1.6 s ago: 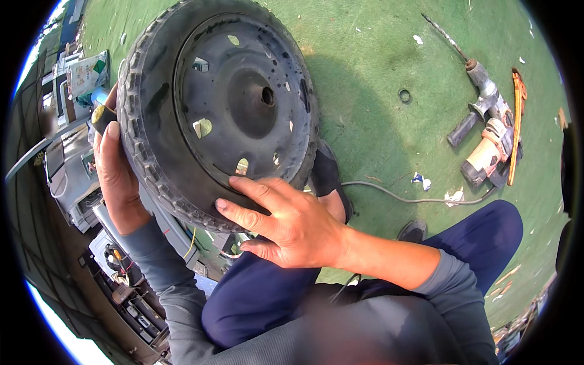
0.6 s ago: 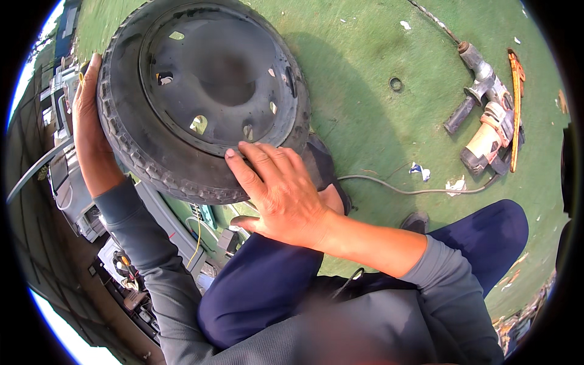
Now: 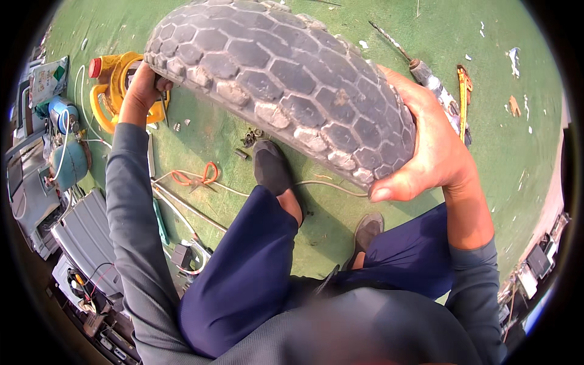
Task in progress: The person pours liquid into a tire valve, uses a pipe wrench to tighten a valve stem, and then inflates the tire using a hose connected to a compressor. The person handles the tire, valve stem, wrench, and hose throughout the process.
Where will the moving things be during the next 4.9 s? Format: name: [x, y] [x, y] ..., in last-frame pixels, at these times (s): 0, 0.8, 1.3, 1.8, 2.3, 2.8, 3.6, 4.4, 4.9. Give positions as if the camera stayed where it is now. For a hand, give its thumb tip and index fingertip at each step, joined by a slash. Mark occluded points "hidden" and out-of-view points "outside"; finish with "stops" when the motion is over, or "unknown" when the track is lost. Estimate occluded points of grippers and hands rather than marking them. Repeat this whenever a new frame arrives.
steel wheel with black tire: [278, 96] [357, 101] stops
yellow and black screwdriver: [164, 102] [246, 91] [331, 58] [391, 81] [383, 89] [387, 92] [394, 96] [395, 106] [398, 108]
orange pipe wrench: [464, 96] [464, 96] [464, 96] [464, 96] [464, 96] [483, 111] [544, 162] [498, 133] [502, 143]
left hand: [157, 47]/[170, 54] [268, 79]/[256, 90] [341, 77]/[336, 53] [393, 100]/[402, 81] [377, 103]/[387, 94] [382, 105]/[387, 90] [384, 110]/[390, 91] [385, 120]/[393, 104] [385, 111]/[389, 95]
right hand: [370, 193]/[353, 66] [413, 53]/[423, 53] [453, 111]/[457, 106] [473, 122]/[472, 122] [472, 127]/[473, 123] [463, 126]/[465, 130] [485, 161]/[479, 161] [461, 161]/[460, 161] [458, 172]/[451, 181]

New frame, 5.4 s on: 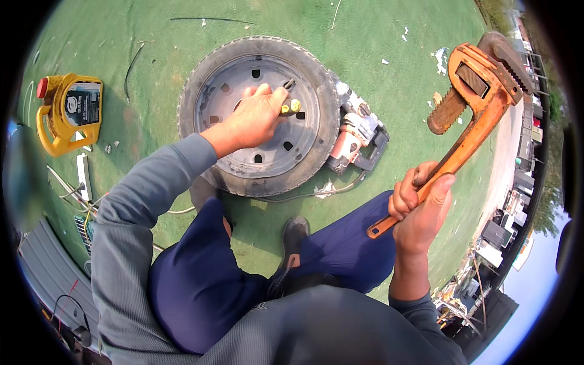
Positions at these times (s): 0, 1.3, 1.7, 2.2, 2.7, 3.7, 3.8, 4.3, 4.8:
steel wheel with black tire: [258, 116] [258, 116] [258, 116] [268, 120] [224, 108] [221, 146] [234, 153] [174, 191] [133, 183]
yellow and black screwdriver: [289, 108] [281, 74] [305, 59] [346, 82] [250, 24] [180, 194] [207, 184] [96, 227] [54, 240]
orange pipe wrench: [470, 123] [352, 112] [393, 136] [403, 155] [393, 149] [344, 95] [346, 100] [307, 109] [295, 110]
left hand: [281, 121]/[286, 103] [280, 89]/[280, 70] [300, 71]/[299, 62] [339, 81]/[335, 66] [225, 48]/[215, 19] [103, 306]/[91, 308] [91, 316]/[82, 318] [110, 245]/[98, 236] [70, 218]/[62, 211]
right hand: [457, 175]/[416, 175] [365, 159]/[348, 178] [399, 128]/[387, 141] [410, 136]/[396, 149] [402, 119]/[389, 132] [341, 75]/[337, 92] [343, 80]/[341, 99] [299, 98]/[299, 113] [290, 100]/[294, 118]

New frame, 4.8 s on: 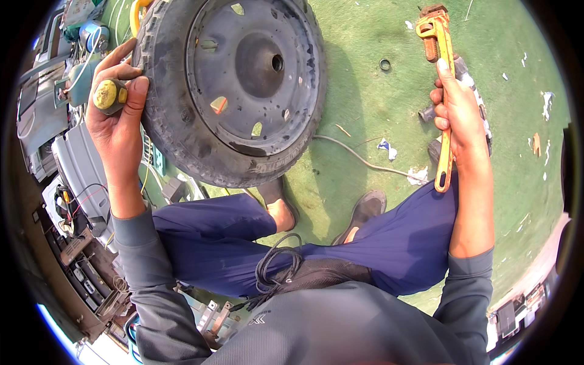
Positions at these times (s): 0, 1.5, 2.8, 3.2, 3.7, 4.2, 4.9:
steel wheel with black tire: [233, 87] [229, 77] [257, 111] [286, 75] [299, 61] [295, 63] [301, 66]
yellow and black screwdriver: [109, 96] [104, 51] [163, 125] [186, 101] [206, 74] [208, 81] [214, 74]
orange pipe wrench: [444, 73] hidden [363, 80] [406, 50] [406, 63] [399, 63] [403, 80]
left hand: [145, 78]/[139, 67] [127, 45]/[126, 43] [167, 120]/[184, 119] [191, 89]/[212, 85] [211, 64]/[229, 69] [215, 69]/[227, 74] [225, 77]/[218, 74]

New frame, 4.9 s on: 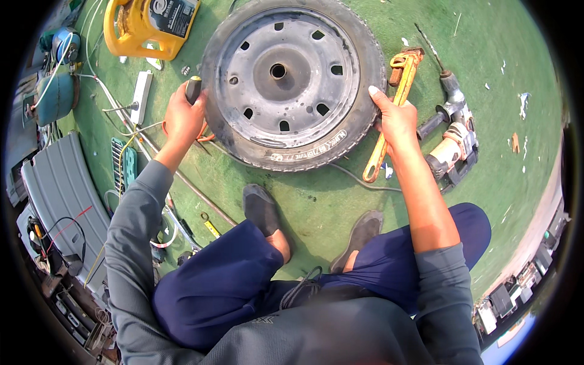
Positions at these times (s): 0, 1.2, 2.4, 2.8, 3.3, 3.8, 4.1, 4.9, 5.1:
steel wheel with black tire: [292, 82] [279, 87] stops
yellow and black screwdriver: [193, 91] [241, 116] stops
orange pipe wrench: [401, 96] [399, 118] stops
yellow lighter: [211, 227] [211, 227] [211, 227] [211, 227] [211, 227] [211, 227] [222, 221] [187, 242] [181, 246]
left hand: [205, 95]/[197, 91] [253, 209]/[272, 177] [228, 288]/[229, 269] [204, 354]/[209, 357] outside/[237, 363] [240, 275]/[245, 276] [231, 220]/[242, 220] [202, 246]/[205, 244] [180, 241]/[183, 241]
right hand: [373, 88]/[382, 101] [385, 209]/[393, 185] [383, 300]/[394, 312] [460, 326]/[463, 328] outside [236, 265]/[252, 280] [173, 194]/[181, 197] [157, 201]/[165, 203] [162, 172]/[170, 175]

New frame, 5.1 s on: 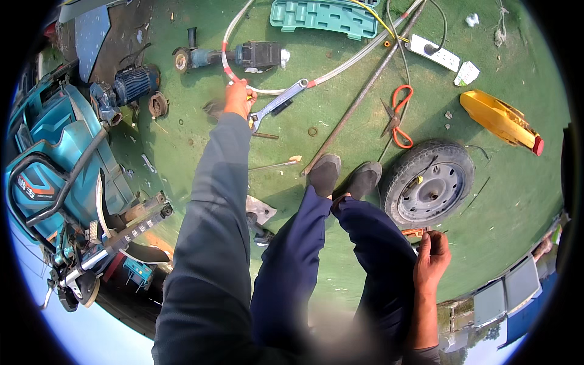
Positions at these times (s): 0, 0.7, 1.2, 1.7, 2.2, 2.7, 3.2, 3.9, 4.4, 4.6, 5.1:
left hand: [243, 80]/[245, 82] [296, 332]/[287, 319] [82, 100]/[116, 62] [65, 88]/[72, 79] [44, 79]/[30, 102] unknown
right hand: [426, 234]/[424, 240] [239, 209]/[283, 200] unknown

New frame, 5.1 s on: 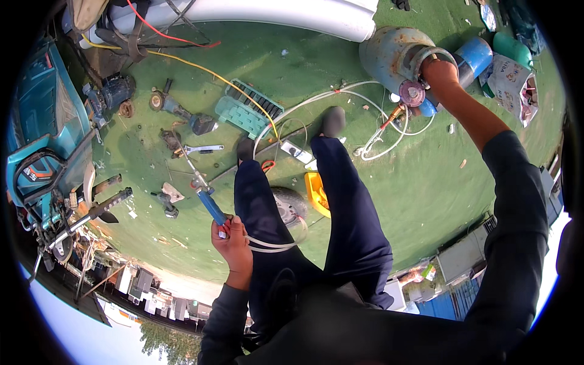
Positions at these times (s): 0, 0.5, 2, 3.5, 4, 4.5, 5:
yellow lighter: hidden hidden [243, 263] [186, 252] [217, 263] [222, 281] [216, 191]
blue-handled gas torch with hoses: [211, 206] [191, 194] [240, 283] [233, 263] [230, 263] [220, 278] [212, 278]
teal gas cylinder valve knob: [431, 69] [421, 78] hidden hidden hidden hidden hidden
left hand: [237, 215]/[232, 220] [203, 224]/[199, 205] [243, 267]/[247, 261] [187, 252]/[183, 255] [217, 265]/[215, 264] [220, 281]/[221, 277] [219, 196]/[212, 191]
right hand: [432, 77]/[432, 73] [375, 111]/[384, 96] [242, 282]/[238, 277] [238, 262]/[233, 261] [234, 265]/[235, 263] [221, 274]/[224, 271] [214, 281]/[216, 278]

